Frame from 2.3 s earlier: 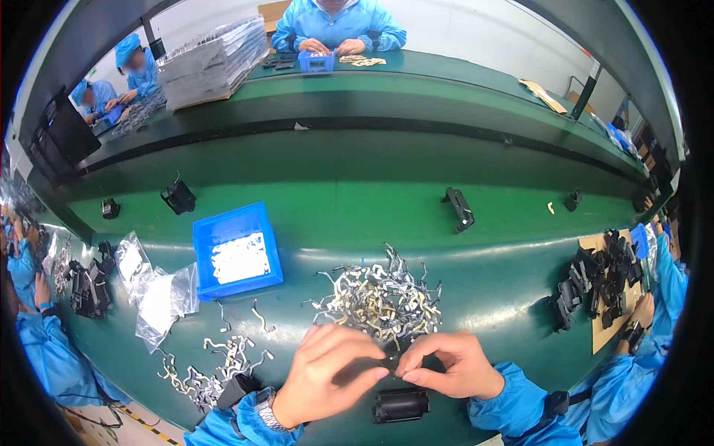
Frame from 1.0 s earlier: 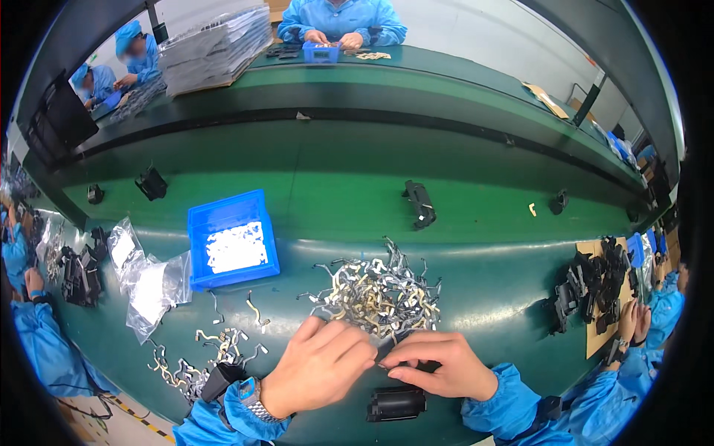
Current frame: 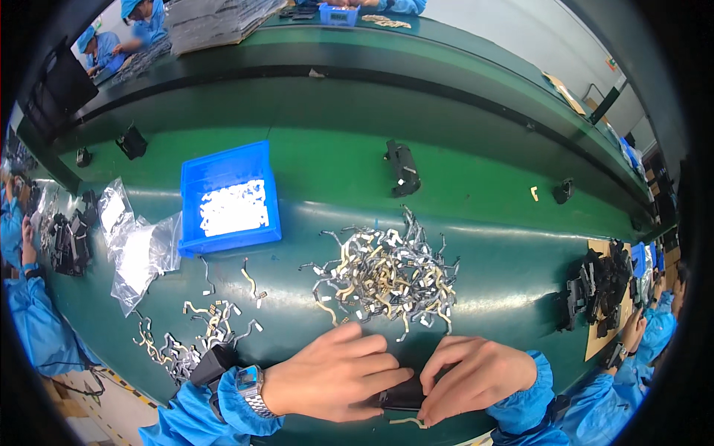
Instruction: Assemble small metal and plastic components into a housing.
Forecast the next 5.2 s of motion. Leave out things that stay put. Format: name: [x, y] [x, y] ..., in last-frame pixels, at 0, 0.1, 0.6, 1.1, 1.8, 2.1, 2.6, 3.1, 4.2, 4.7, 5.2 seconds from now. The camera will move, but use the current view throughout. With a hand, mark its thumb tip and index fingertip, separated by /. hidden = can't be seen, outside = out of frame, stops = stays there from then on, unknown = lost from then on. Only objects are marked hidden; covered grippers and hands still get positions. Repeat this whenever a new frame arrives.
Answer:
black plastic housing: [398, 395] [396, 389] [402, 384] [402, 382] [400, 383] [399, 376] [400, 370] [407, 375] [406, 370] [397, 346] [384, 354]
small wire with connector: [407, 421] [397, 422] [403, 410] [406, 405] [394, 407] [390, 396] [394, 388] [392, 383] hidden [401, 380] [414, 375]
left hand: [379, 411]/[404, 377] [380, 408]/[404, 372] [379, 406]/[410, 365] [383, 406]/[410, 364] [382, 403]/[409, 365] [383, 398]/[407, 356] [373, 384]/[373, 380] [365, 373]/[370, 370] [382, 386]/[391, 372] [384, 382]/[391, 371] [400, 371]/[404, 361]
right hand: [440, 419]/[428, 420] [433, 421]/[420, 421] [435, 410]/[422, 411] [437, 409]/[423, 409] [413, 419]/[402, 415] [404, 406]/[395, 402] [407, 395]/[402, 390] [404, 392]/[407, 376] [411, 382]/[404, 363] [408, 388]/[405, 380] [414, 379]/[415, 381]

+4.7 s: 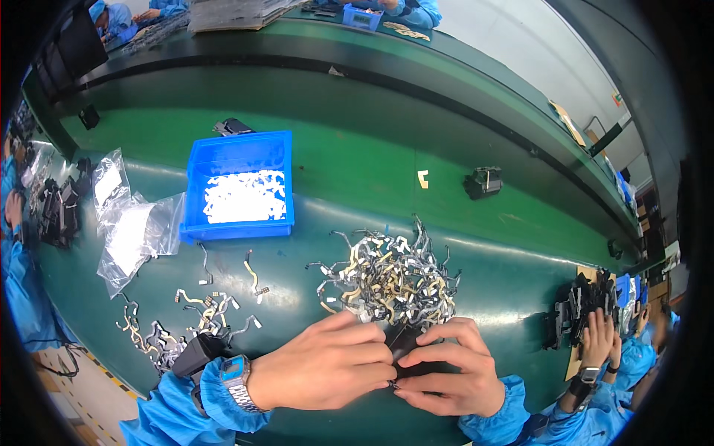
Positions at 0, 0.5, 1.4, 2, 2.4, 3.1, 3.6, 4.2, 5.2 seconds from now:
black plastic housing: [406, 350] [402, 358] [511, 200] [520, 179] stops
black plastic housing: [483, 183] [483, 183] [483, 183] [429, 167] [377, 369] [391, 403] [381, 396] stops
small wire with connector: [394, 385] [407, 381] hidden hidden hidden [467, 157] stops
small wire with connector: hidden hidden hidden hidden [346, 277] [352, 270] [394, 345] [414, 350] [402, 329]
left hand: [379, 385]/[388, 376] [399, 376]/[404, 366] [392, 357]/[406, 336] [397, 345]/[392, 338] [331, 284]/[340, 279] [349, 287]/[353, 281] [382, 331]/[378, 328] [399, 355]/[400, 346] [362, 319]/[400, 306]
right hand: [402, 393]/[401, 384] [408, 384]/[412, 386] [479, 243]/[499, 199] [441, 164]/[449, 141] [407, 367]/[412, 360] [391, 425]/[406, 400] [403, 352]/[413, 331] [413, 352]/[420, 346] [404, 350]/[409, 345]

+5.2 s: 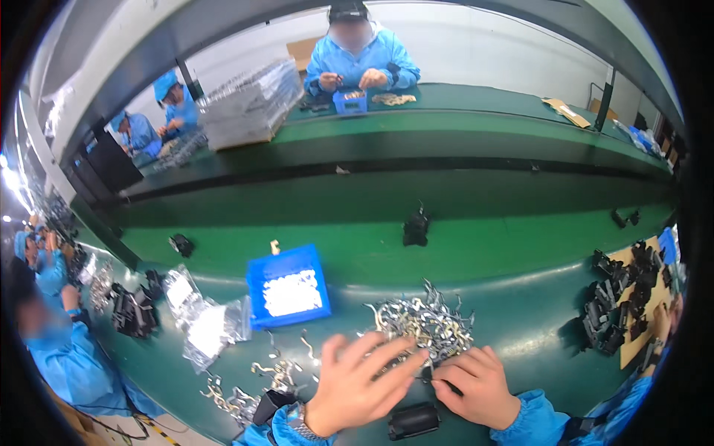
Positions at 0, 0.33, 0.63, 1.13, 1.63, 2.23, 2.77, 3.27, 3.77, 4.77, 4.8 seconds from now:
black plastic housing: [414, 420] [414, 420] [412, 418] [424, 410] [424, 412] [425, 410] [424, 409] [421, 405] [411, 403] stops
small wire with connector: [431, 368] [416, 375] [420, 374] [380, 413] [387, 415] [384, 414] [384, 412] [375, 403] [381, 409] [377, 401] [376, 400]
left hand: [386, 363]/[410, 350] [418, 390]/[419, 381] [406, 435]/[416, 397] [407, 433]/[431, 399] [411, 431]/[435, 397] [409, 430]/[433, 397] [412, 429]/[433, 397] [415, 428]/[434, 395] [400, 418]/[402, 404] [393, 407]/[392, 404] [394, 405]/[392, 402]
right hand: [436, 384]/[437, 379] [429, 392]/[432, 384] [454, 400]/[458, 394] [449, 441]/[433, 442] [455, 439]/[440, 440] [448, 436]/[434, 435] [447, 433]/[435, 432] [438, 432]/[420, 428] [429, 426]/[415, 424] [428, 426]/[421, 405] [428, 427]/[421, 405]

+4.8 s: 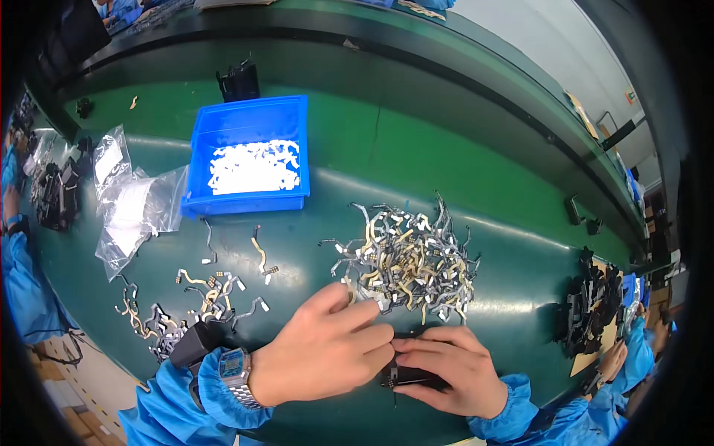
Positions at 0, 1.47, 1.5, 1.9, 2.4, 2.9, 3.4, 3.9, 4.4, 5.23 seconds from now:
black plastic housing: [413, 374] [403, 343] [403, 348] [422, 372] [519, 135] stops
black plastic housing: hidden hidden hidden hidden hidden [454, 295] [389, 374] [388, 382] stops
small wire with connector: [393, 382] [394, 379] [395, 381] [474, 269] [530, 111] stops
small wire with connector: hidden hidden hidden hidden hidden hidden hidden [373, 303] [386, 316] [402, 346]
left hand: [365, 359]/[365, 356] [397, 378]/[395, 369] [398, 378]/[396, 368] [417, 377]/[428, 351] [386, 340]/[399, 320] [369, 313]/[376, 299] [361, 315]/[363, 296] [356, 314]/[370, 303] [374, 322]/[377, 314] [385, 345]/[396, 343]
right hand: [399, 390]/[399, 364] [415, 391]/[416, 388] [415, 392]/[417, 388] [441, 358]/[431, 310] [487, 186]/[512, 163] [466, 307]/[473, 306] [413, 384]/[417, 379] [395, 406]/[386, 389] [407, 371]/[409, 348] [407, 354]/[411, 347]

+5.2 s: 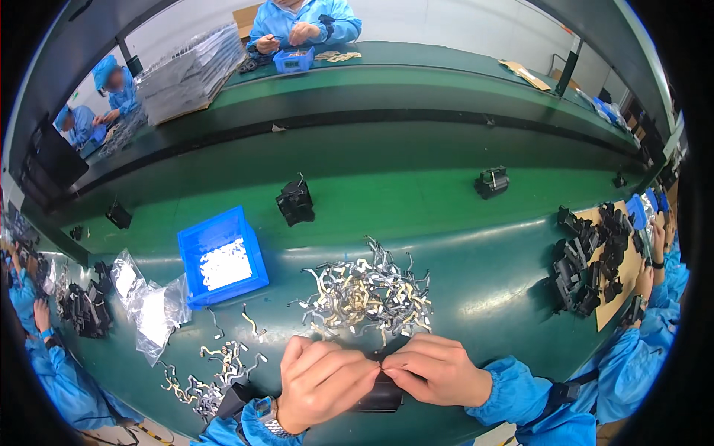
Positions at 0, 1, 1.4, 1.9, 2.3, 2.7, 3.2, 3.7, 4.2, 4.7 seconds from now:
black plastic housing: [377, 396] [377, 396] [385, 399] [397, 387] [397, 386] [396, 386] [395, 384] [388, 383] [391, 382] [395, 384]
small wire with connector: [380, 366] [390, 364] [399, 347] [358, 395] [364, 395] [368, 397] [358, 393] stops
left hand: [368, 368]/[370, 364] [377, 375]/[374, 366] [368, 413]/[380, 377] [374, 413]/[396, 364] [382, 410]/[399, 363] [382, 408]/[398, 363] [382, 408]/[399, 362] [383, 401]/[394, 364] [374, 394]/[374, 390] [368, 387]/[360, 387]
right hand: [389, 371]/[388, 365] [396, 370]/[399, 361] [425, 384]/[423, 375] [431, 414]/[412, 413] [435, 413]/[413, 408] [434, 411]/[414, 408] [410, 412]/[396, 412] [406, 407]/[394, 401] [399, 410]/[398, 385] [399, 402]/[384, 372]

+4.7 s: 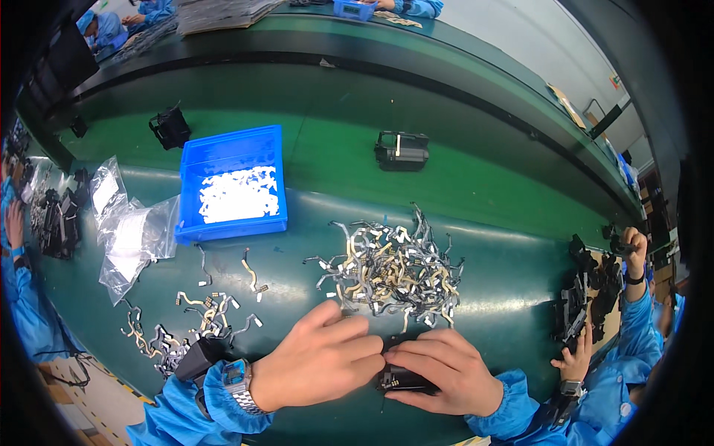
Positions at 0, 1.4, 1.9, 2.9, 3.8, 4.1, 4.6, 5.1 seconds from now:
black plastic housing: [408, 377] [406, 348] [395, 385] [459, 147] stops
black plastic housing: hidden hidden hidden [517, 338] [386, 362] [380, 375] [388, 386] [383, 387]
small wire with connector: [387, 382] [393, 382] [431, 306] [481, 124] stops
small wire with connector: hidden hidden hidden hidden hidden hidden [377, 309] [394, 349]
left hand: [365, 371]/[358, 370] [386, 382]/[388, 372] [393, 387]/[402, 374] [379, 348]/[376, 337] [365, 339]/[368, 330] [356, 323]/[360, 311] [356, 320]/[371, 314] [377, 355]/[387, 346]
right hand: [391, 393]/[389, 358] [401, 391]/[407, 384] [417, 374]/[408, 334] [546, 310]/[550, 260] [377, 396]/[402, 352] [374, 418]/[382, 364] [382, 384]/[391, 357] [395, 358]/[398, 350]

